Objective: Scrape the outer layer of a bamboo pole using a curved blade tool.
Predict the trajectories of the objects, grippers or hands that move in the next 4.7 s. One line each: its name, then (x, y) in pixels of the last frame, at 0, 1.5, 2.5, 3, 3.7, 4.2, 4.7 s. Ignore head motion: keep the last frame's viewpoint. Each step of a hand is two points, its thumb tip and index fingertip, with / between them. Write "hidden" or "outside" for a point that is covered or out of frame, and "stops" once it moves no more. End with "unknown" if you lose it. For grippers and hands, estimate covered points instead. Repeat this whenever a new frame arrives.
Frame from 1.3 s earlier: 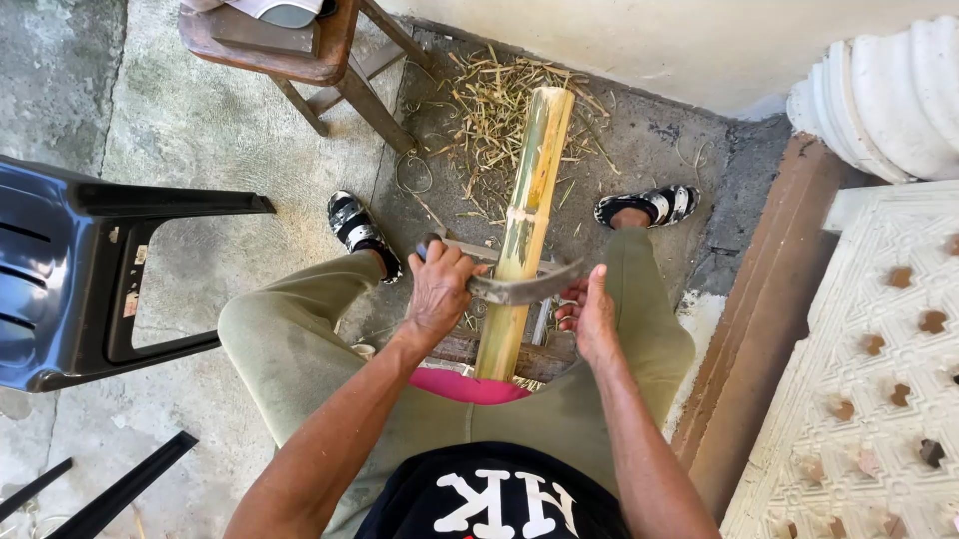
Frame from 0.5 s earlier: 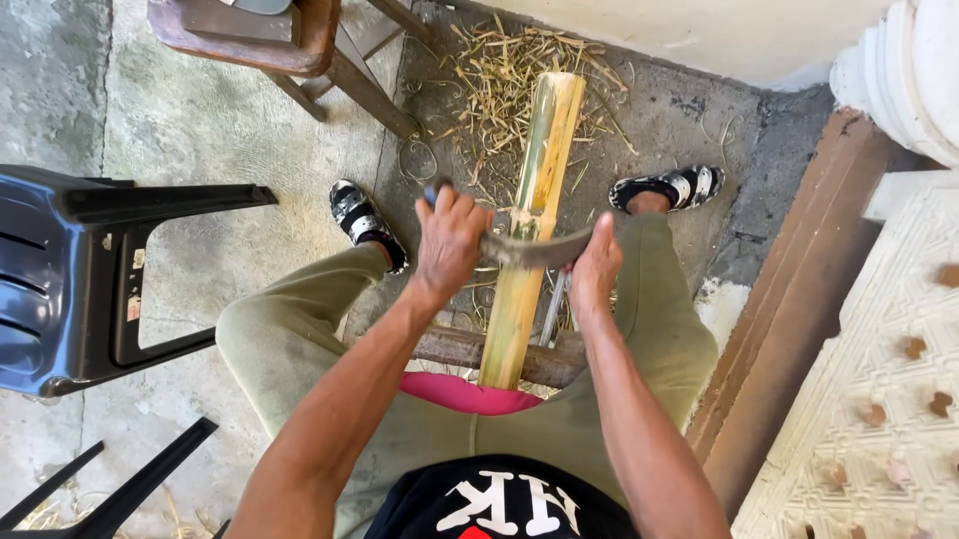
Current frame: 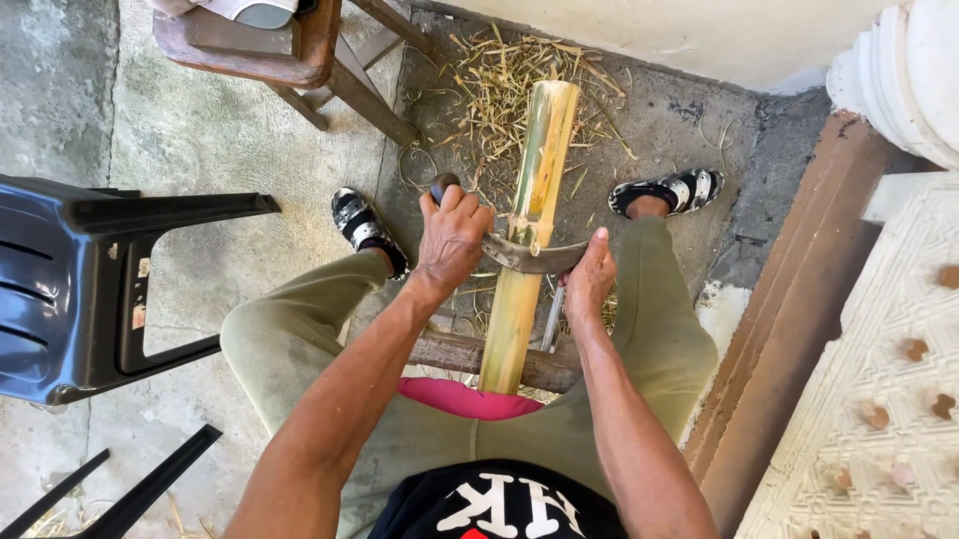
curved blade with dark handle: (517, 258) (500, 296) (505, 264) (551, 94) (510, 264) (512, 242) (512, 290)
left hand: (484, 220)/(483, 223) (476, 254)/(461, 265) (474, 227)/(468, 232) (514, 66)/(506, 73) (483, 232)/(475, 234) (487, 204)/(476, 212) (482, 250)/(481, 250)
right hand: (604, 231)/(580, 256) (579, 268)/(562, 285) (585, 231)/(569, 244) (640, 54)/(627, 73) (587, 251)/(573, 262) (594, 225)/(580, 236) (580, 279)/(569, 287)

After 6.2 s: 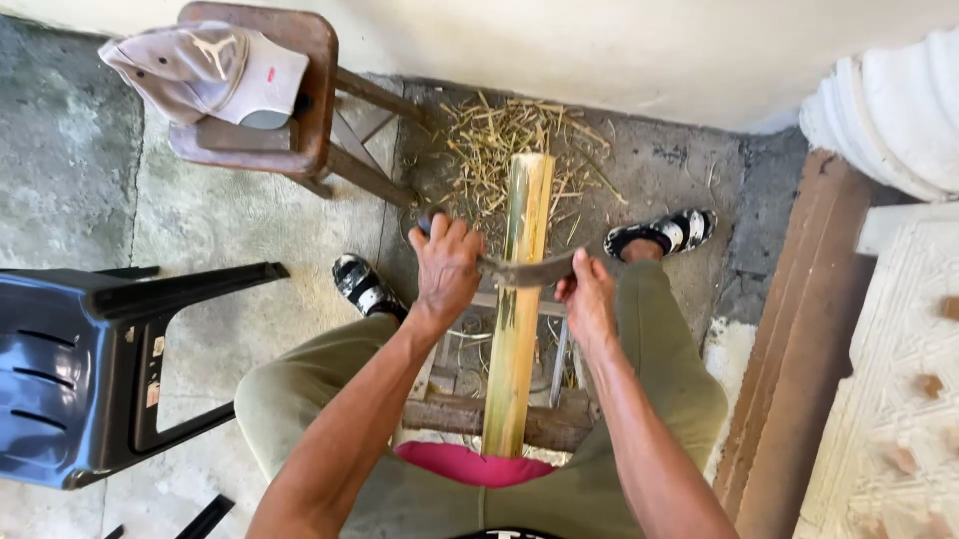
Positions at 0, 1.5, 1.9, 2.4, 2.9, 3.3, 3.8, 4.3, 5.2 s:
curved blade with dark handle: (509, 274) (513, 255) (525, 169) (520, 235) (533, 177) (526, 154) (527, 246) (531, 157) (533, 172)
left hand: (475, 246)/(474, 252) (487, 217)/(482, 222) (494, 131)/(492, 141) (497, 199)/(491, 202) (515, 134)/(506, 139) (505, 112)/(499, 123) (505, 212)/(497, 217) (503, 124)/(503, 129) (513, 131)/(507, 142)
right hand: (582, 254)/(573, 266) (585, 239)/(575, 248) (596, 152)/(587, 164) (589, 224)/(579, 233) (599, 171)/(588, 181) (596, 138)/(585, 146) (589, 238)/(579, 245) (601, 136)/(590, 147) (601, 157)/(588, 166)

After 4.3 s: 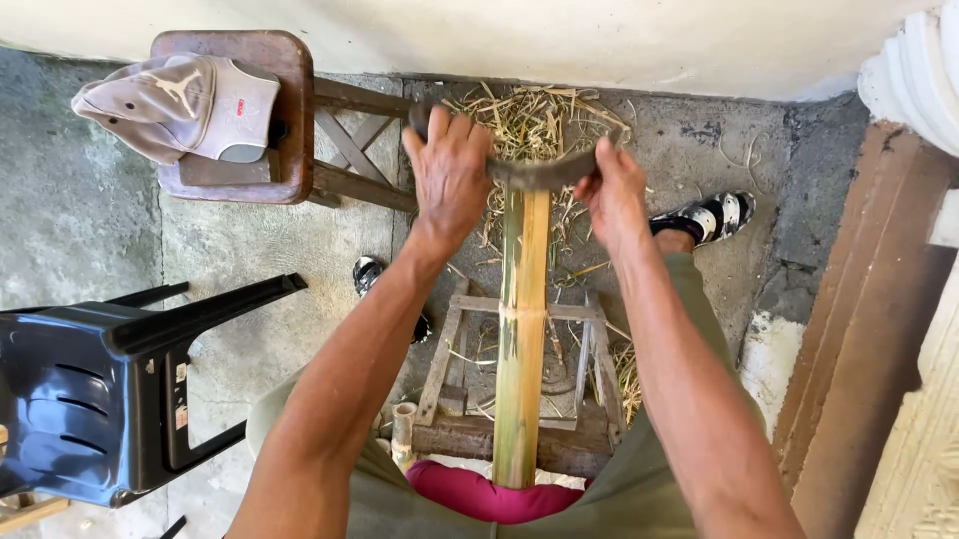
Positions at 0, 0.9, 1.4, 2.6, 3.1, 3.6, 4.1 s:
curved blade with dark handle: (518, 175) (522, 192) (520, 233) (507, 254) (509, 191) (507, 294) (502, 222)
left hand: (480, 146)/(481, 152) (492, 153)/(486, 166) (491, 198)/(482, 205) (464, 230)/(462, 237) (463, 159)/(461, 168) (463, 264)/(453, 280) (465, 195)/(455, 207)
right hand: (603, 141)/(591, 153) (604, 164)/(591, 175) (602, 208)/(591, 217) (593, 212)/(585, 226) (598, 151)/(587, 160) (590, 263)/(580, 275) (587, 171)/(579, 185)

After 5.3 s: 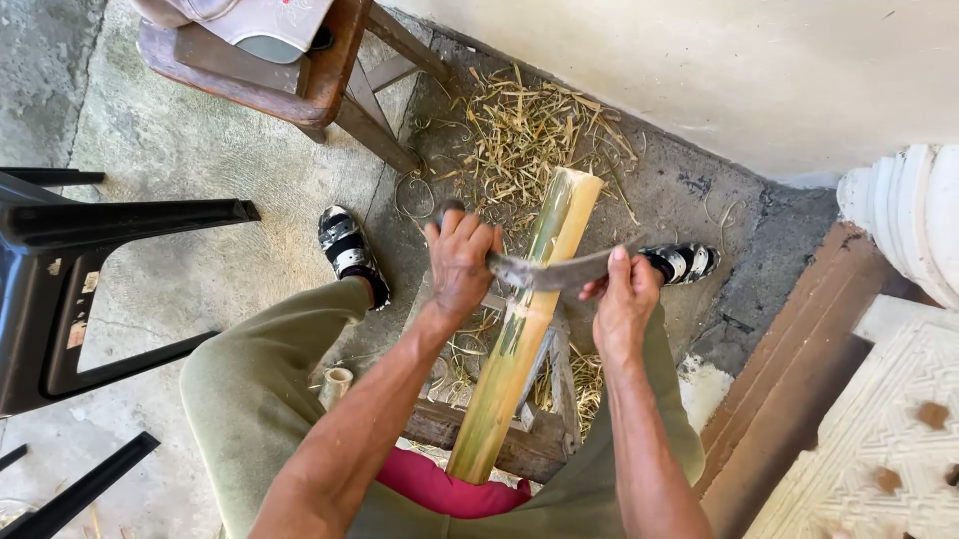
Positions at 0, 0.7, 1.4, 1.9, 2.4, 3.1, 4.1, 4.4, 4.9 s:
curved blade with dark handle: (533, 275) (530, 303) (549, 235) (553, 178) (536, 288) (586, 155) (440, 295) (445, 284) (466, 342)
partly scraped bamboo pole: (523, 326) (523, 326) (523, 326) (523, 326) (523, 326) (523, 326) (534, 329) (527, 316) (542, 310)
left hand: (502, 231)/(488, 246) (496, 259)/(484, 269) (515, 206)/(509, 214) (513, 149)/(507, 163) (504, 244)/(489, 258) (557, 114)/(550, 121) (431, 333)/(426, 348) (426, 333)/(417, 340) (428, 343)/(417, 338)
right hand: (622, 251)/(607, 265) (615, 269)/(604, 283) (641, 198)/(626, 209) (653, 136)/(640, 151) (623, 267)/(613, 277) (691, 141)/(672, 149) (482, 391)/(526, 377) (482, 388)/(497, 358) (498, 366)/(512, 345)

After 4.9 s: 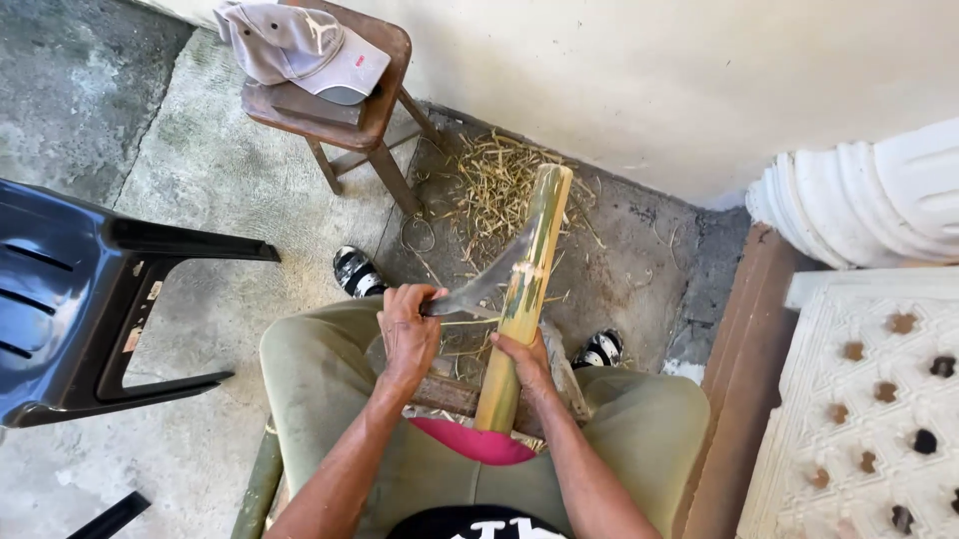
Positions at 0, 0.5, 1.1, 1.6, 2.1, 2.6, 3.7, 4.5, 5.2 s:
curved blade with dark handle: (474, 293) (494, 369) (515, 325) (524, 281) (516, 324) (504, 338) (499, 352) (504, 329) (514, 353)
left hand: (446, 294)/(436, 295) (477, 342)/(465, 346) (491, 300)/(490, 299) (507, 255)/(501, 259) (501, 286)/(491, 297) (485, 303)/(478, 309) (479, 321)/(471, 329) (485, 302)/(479, 305) (494, 325)/(502, 318)
right hand: (496, 337)/(504, 327) (570, 349)/(549, 368) (588, 299)/(570, 315) (600, 262)/(579, 273) (589, 303)/(571, 323) (578, 315)/(561, 329) (575, 323)/(559, 336) (580, 315)/(561, 327) (582, 338)/(562, 353)

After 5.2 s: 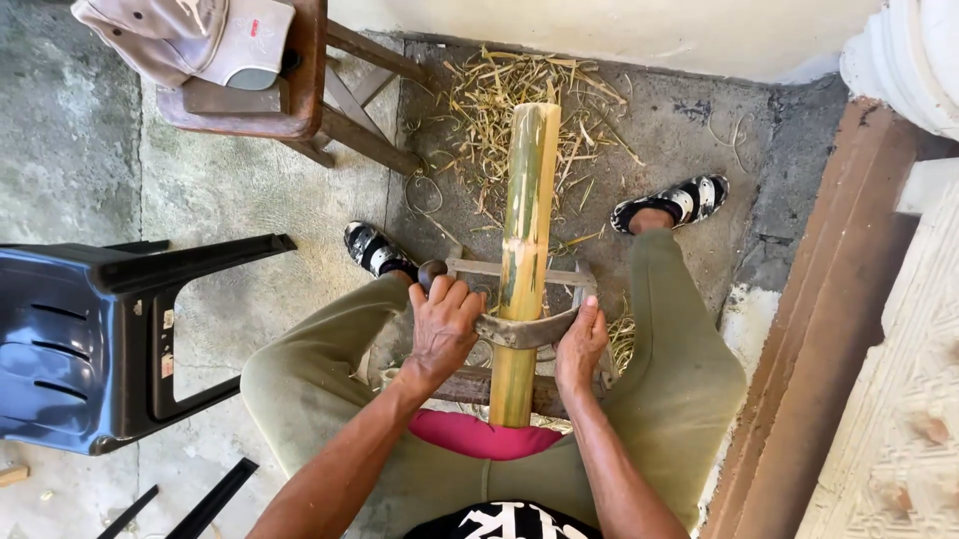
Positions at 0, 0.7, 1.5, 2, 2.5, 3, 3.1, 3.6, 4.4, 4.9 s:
curved blade with dark handle: (506, 332) (509, 332) (515, 316) (515, 312) (522, 245) (514, 290) (521, 260) (519, 273) (517, 269) (523, 195)
left hand: (473, 309)/(478, 301) (474, 306)/(481, 304) (488, 291)/(484, 295) (485, 287)/(487, 289) (495, 215)/(494, 221) (494, 264)/(492, 263) (493, 232)/(495, 236) (491, 242)/(482, 253) (481, 243)/(483, 241) (494, 174)/(490, 174)
right hand: (593, 299)/(573, 318) (591, 302)/(568, 316) (591, 286)/(569, 301) (591, 278)/(571, 298) (605, 221)/(578, 235) (601, 257)/(580, 277) (610, 225)/(588, 246) (604, 236)/(581, 254) (600, 227)/(580, 248) (610, 150)/(591, 176)

